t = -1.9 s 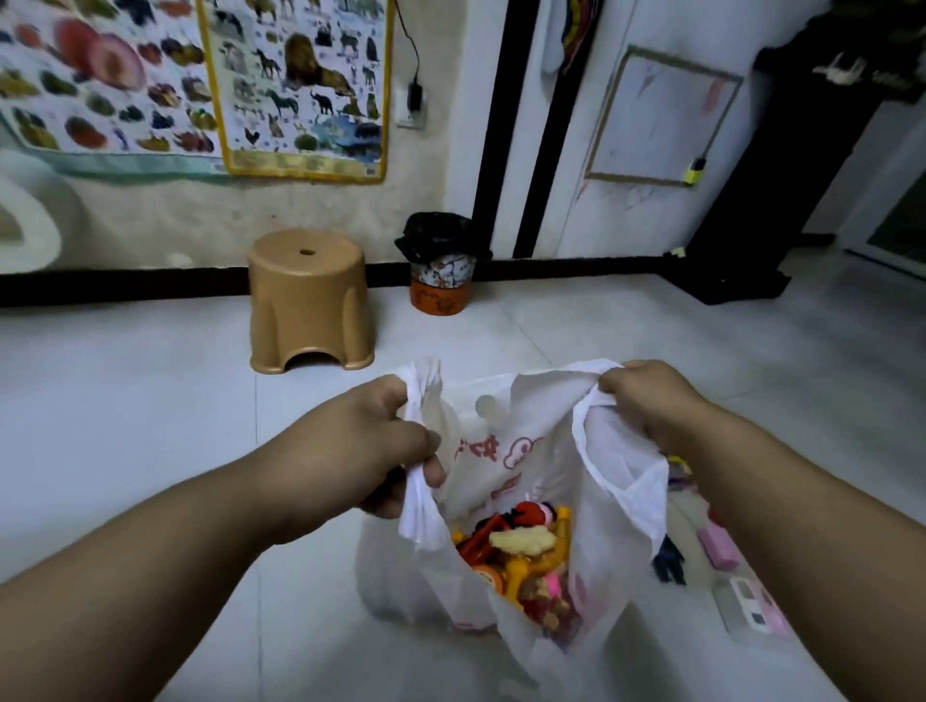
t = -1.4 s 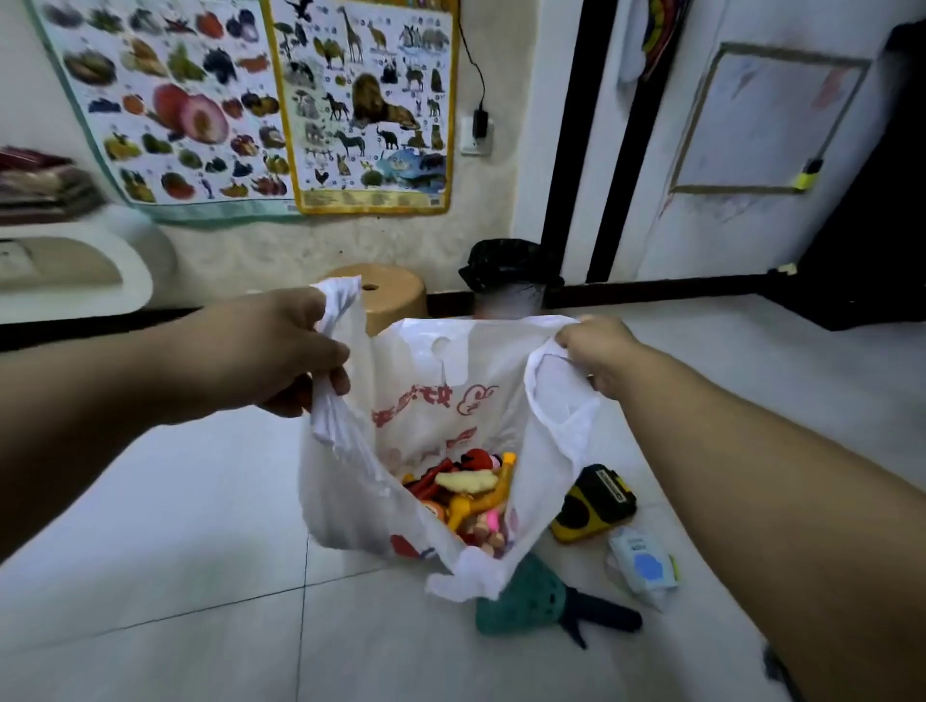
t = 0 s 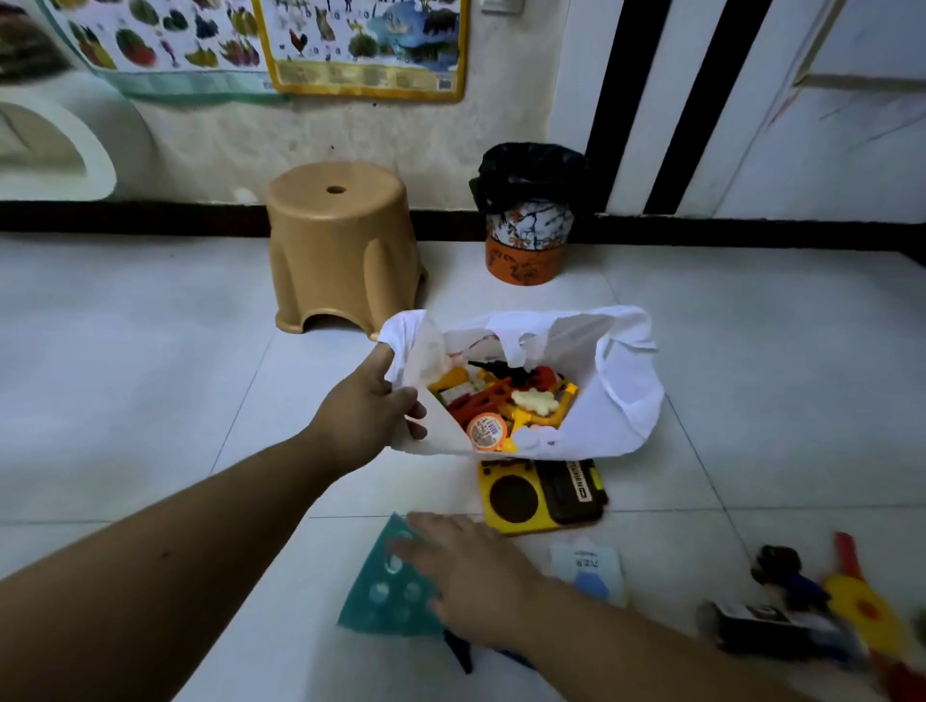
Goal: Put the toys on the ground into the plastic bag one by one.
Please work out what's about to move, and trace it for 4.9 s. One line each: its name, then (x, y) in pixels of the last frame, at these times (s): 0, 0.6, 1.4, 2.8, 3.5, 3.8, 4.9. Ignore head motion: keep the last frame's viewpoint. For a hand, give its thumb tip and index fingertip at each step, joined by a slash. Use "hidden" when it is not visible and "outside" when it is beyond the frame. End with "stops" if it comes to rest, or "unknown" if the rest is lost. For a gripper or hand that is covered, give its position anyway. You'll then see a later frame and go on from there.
white plastic bag: (528, 384) (500, 390) (521, 382) (524, 407) (509, 396) (508, 389) (517, 403)
teal perforated ball catcher: (394, 591) (493, 506) (499, 372) (462, 411) stops
ring of flash cards: (589, 575) (589, 575) (589, 575) (579, 640) (503, 391) (485, 378) (485, 378)
yellow and black toy stove: (541, 492) (541, 492) (541, 492) (541, 492) (541, 492) (541, 492) (560, 643)
left hand: (413, 388)/(405, 382) (397, 401)/(401, 355) (421, 387)/(417, 370) (438, 401)/(441, 385) (422, 399)/(427, 386) (430, 407)/(438, 373) (452, 397)/(448, 385)
right hand: (430, 585)/(389, 532) (525, 514)/(540, 503) (516, 460)/(513, 446) (556, 631)/(591, 574) (527, 390)/(526, 386) (526, 392)/(524, 380) outside

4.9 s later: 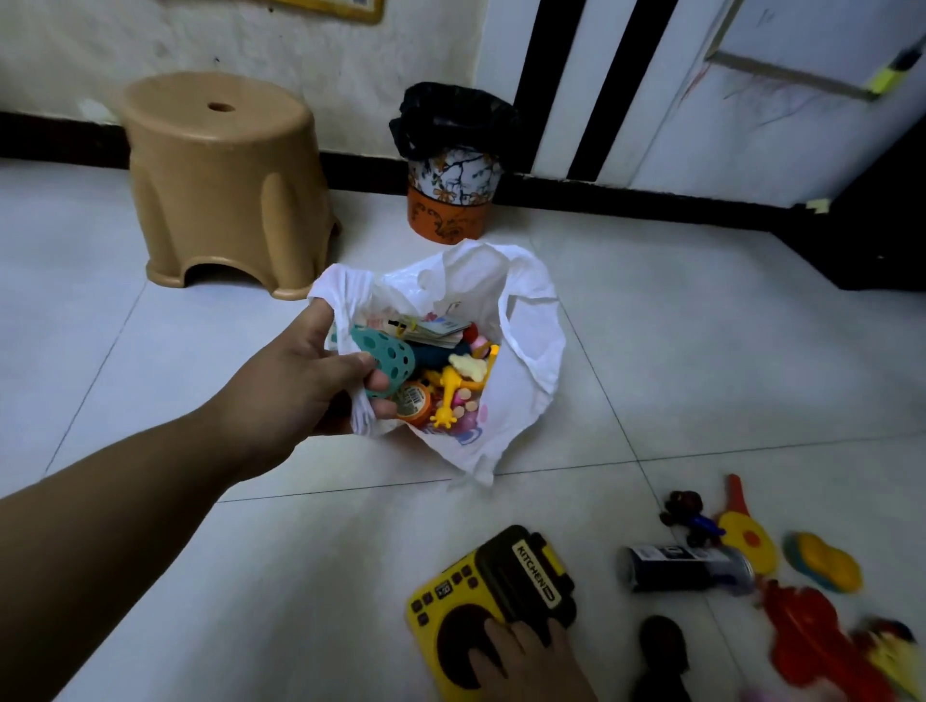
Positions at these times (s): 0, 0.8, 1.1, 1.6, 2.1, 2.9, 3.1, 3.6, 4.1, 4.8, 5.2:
white plastic bag: (449, 355) (436, 352) (435, 340) (413, 337) (456, 354) (498, 378) (507, 376) (490, 359) (503, 368) (513, 377) (503, 365)
yellow and black toy stove: (489, 608) (501, 552) (493, 395) (406, 330) (441, 329) stops
black and white spray can: (686, 569) (686, 569) (686, 569) (686, 569) (686, 569) (670, 569) (666, 541) (467, 401) (466, 416) stops
brown doll in blue briefs: (663, 666) (663, 666) (663, 666) (663, 666) (663, 666) (663, 666) (663, 666) (663, 666) (663, 666) (643, 683) (493, 362)
left hand: (371, 349)/(366, 333) (348, 354)/(349, 329) (337, 358)/(334, 347) (335, 355)/(334, 302) (389, 365)/(394, 332) (427, 419)/(422, 368) (438, 402)/(449, 361) (423, 388)/(392, 321) (420, 398)/(413, 355) (450, 401)/(461, 365) (435, 391)/(437, 353)
right hand: (481, 682)/(485, 669) (536, 629)/(490, 474) (498, 452)/(491, 343) (434, 328)/(427, 298) (577, 413)/(598, 384) (697, 569)/(666, 518) (672, 573)/(666, 540) (458, 364)/(457, 375) (590, 537)/(564, 494) (644, 667)/(615, 635) (474, 382)/(485, 375)

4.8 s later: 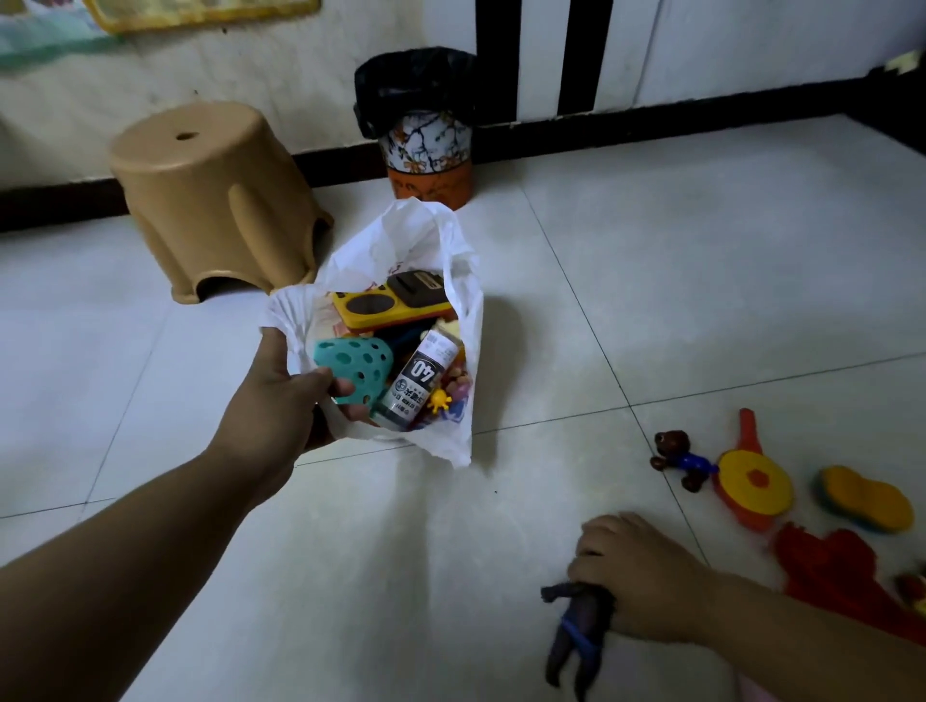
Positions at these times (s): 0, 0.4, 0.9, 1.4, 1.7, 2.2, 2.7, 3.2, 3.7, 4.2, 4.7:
white plastic bag: (391, 333) (382, 323) (373, 326) (382, 330) (384, 324) (389, 324) (392, 327) (377, 323) (354, 321) (388, 332) (395, 318)
brown doll in blue briefs: (583, 625) (383, 322) (393, 361) stops
small bear figure in blue: (681, 460) (681, 460) (681, 460) (672, 457) (650, 465) (703, 474) (603, 481) (346, 304) (377, 264) (371, 250) (371, 250)
red toy pan with yellow lid: (754, 482) (754, 482) (754, 482) (754, 482) (754, 482) (745, 499) (634, 506) (393, 359) (369, 320) (838, 372) (838, 372)
left hand: (326, 365)/(325, 329) (310, 357)/(304, 321) (303, 356)/(295, 320) (331, 349)/(314, 311) (327, 350)/(315, 313) (335, 348)/(327, 315) (334, 352)/(323, 318) (324, 358)/(320, 334) (305, 356)/(300, 329) (310, 358)/(307, 328) (334, 300)/(337, 251)
right hand: (589, 610)/(566, 580) (363, 344)/(393, 336) (388, 405)/(397, 362) (657, 454)/(639, 401) (645, 474)/(645, 421) (681, 455)/(711, 461) (586, 480)/(596, 458) (356, 310)/(363, 311) (358, 287)/(405, 274) (494, 336)/(490, 283) (490, 209)/(496, 241)

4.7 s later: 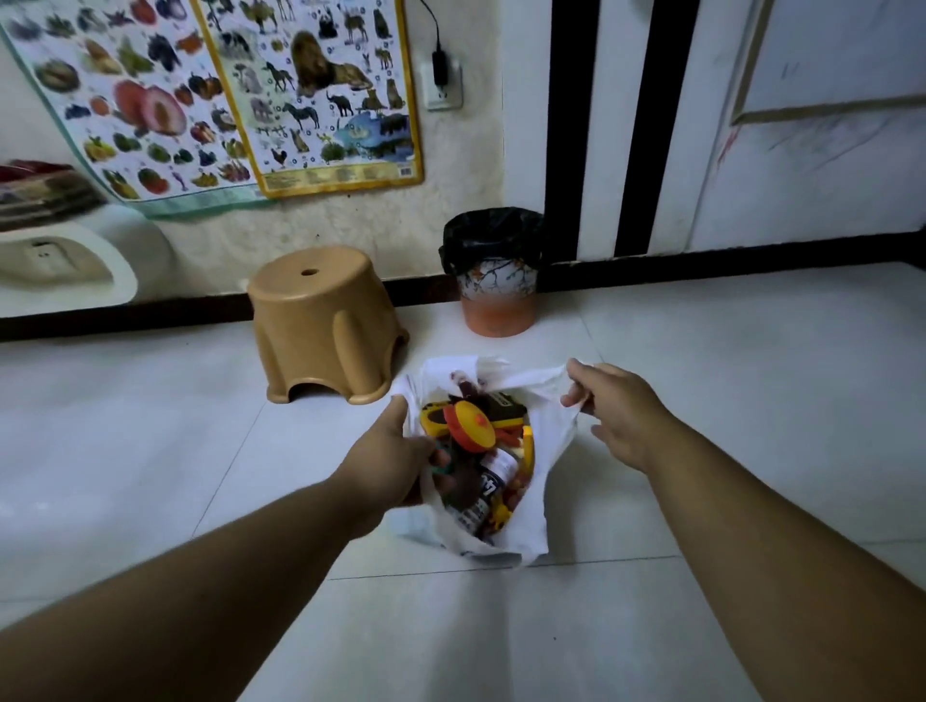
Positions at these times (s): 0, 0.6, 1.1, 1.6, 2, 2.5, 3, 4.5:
white plastic bag: (477, 456) (797, 480) outside outside outside outside outside outside
round red toy lid: hidden hidden outside outside outside (886, 576) (846, 629) (846, 629)
left hand: (430, 438)/(436, 396) (708, 341)/(658, 291) (858, 496)/(819, 420) (844, 549)/(829, 499) (812, 540)/(783, 473) (816, 552)/(788, 476) (831, 570)/(806, 487) (851, 576)/(821, 485)
right hand: (565, 365)/(569, 392) outside outside outside outside outside outside outside

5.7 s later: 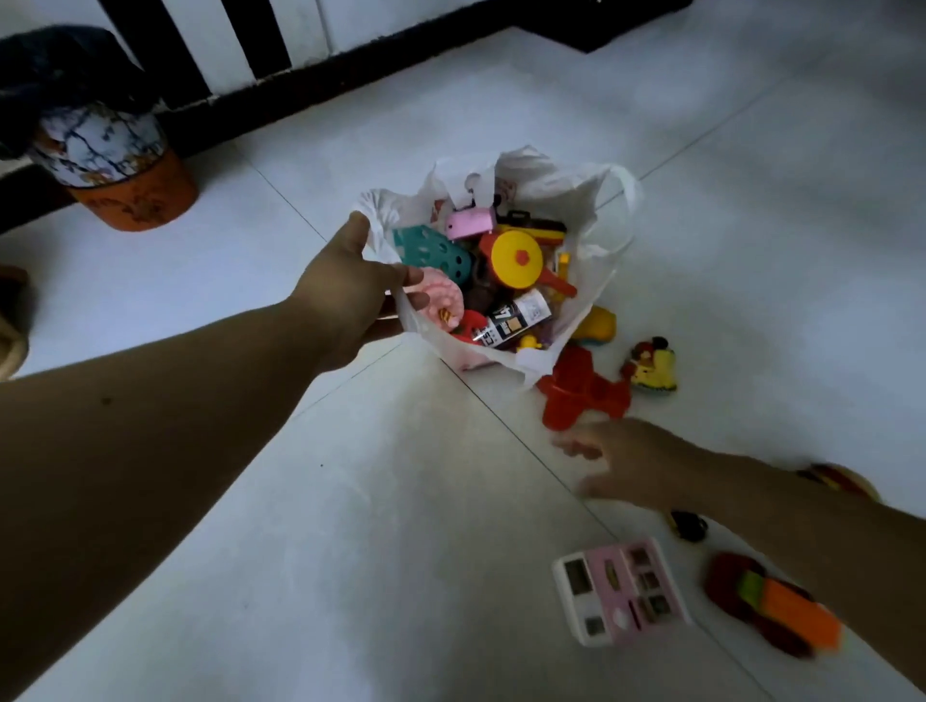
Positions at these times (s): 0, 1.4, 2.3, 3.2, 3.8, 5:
pink and white toy vending machine: (619, 591) (541, 230) (580, 274) stops
red toy airplane: (579, 388) (579, 388) (568, 382) (515, 260) (473, 280) (512, 287)
yellow cartoon mouse toy: (651, 365) (651, 365) (651, 365) (651, 365) (651, 365) (668, 431)
left hand: (407, 274)/(364, 214) (402, 264)/(381, 210) (403, 274)/(374, 219) (406, 279)/(382, 220) (405, 275)/(379, 221) (399, 281)/(361, 215)
right hand: (571, 495)/(545, 437) (516, 230)/(588, 206) (566, 430)/(561, 372) (532, 288)/(525, 242) (507, 325)/(494, 286) (639, 465)/(653, 409)

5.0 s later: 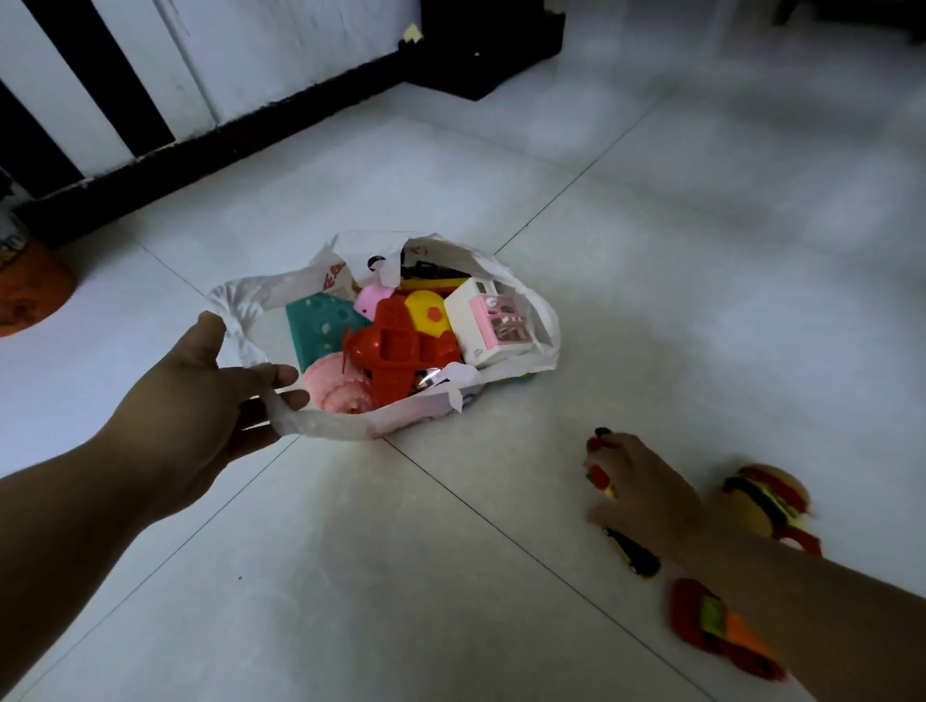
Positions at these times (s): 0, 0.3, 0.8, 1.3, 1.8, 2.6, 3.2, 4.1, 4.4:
white plastic bag: (398, 336) (395, 338) (393, 330) (380, 340) (401, 349) (389, 345) (398, 329) (396, 360) (400, 351)
yellow cartoon mouse toy: (600, 463) (580, 513) (343, 348) (339, 364) stops
small black and yellow toy car: (632, 551) (528, 488) (366, 388) stops
toy hamburger: (762, 499) (762, 499) (767, 504) (771, 508) (775, 512) (541, 373) (298, 331) (303, 343) (303, 343)
red and orange toy truck: (723, 628) (723, 628) (723, 628) (723, 628) (723, 628) (723, 628) (710, 628) (691, 627) (638, 543)
left hand: (273, 369)/(222, 302) (273, 376)/(226, 305) (278, 378)/(252, 318) (288, 380)/(270, 323) (259, 380)/(271, 364) (308, 390)/(288, 329) (303, 384)/(289, 332) (286, 392)/(261, 365) (286, 383)/(264, 320)
right hand: (580, 505)/(583, 442) (574, 545)/(561, 496) (360, 357)/(323, 343) (423, 357)/(387, 317) (728, 585)/(726, 495) (551, 412)/(540, 377) (331, 387)/(285, 321) (690, 670)/(651, 562) (624, 577)/(622, 486)

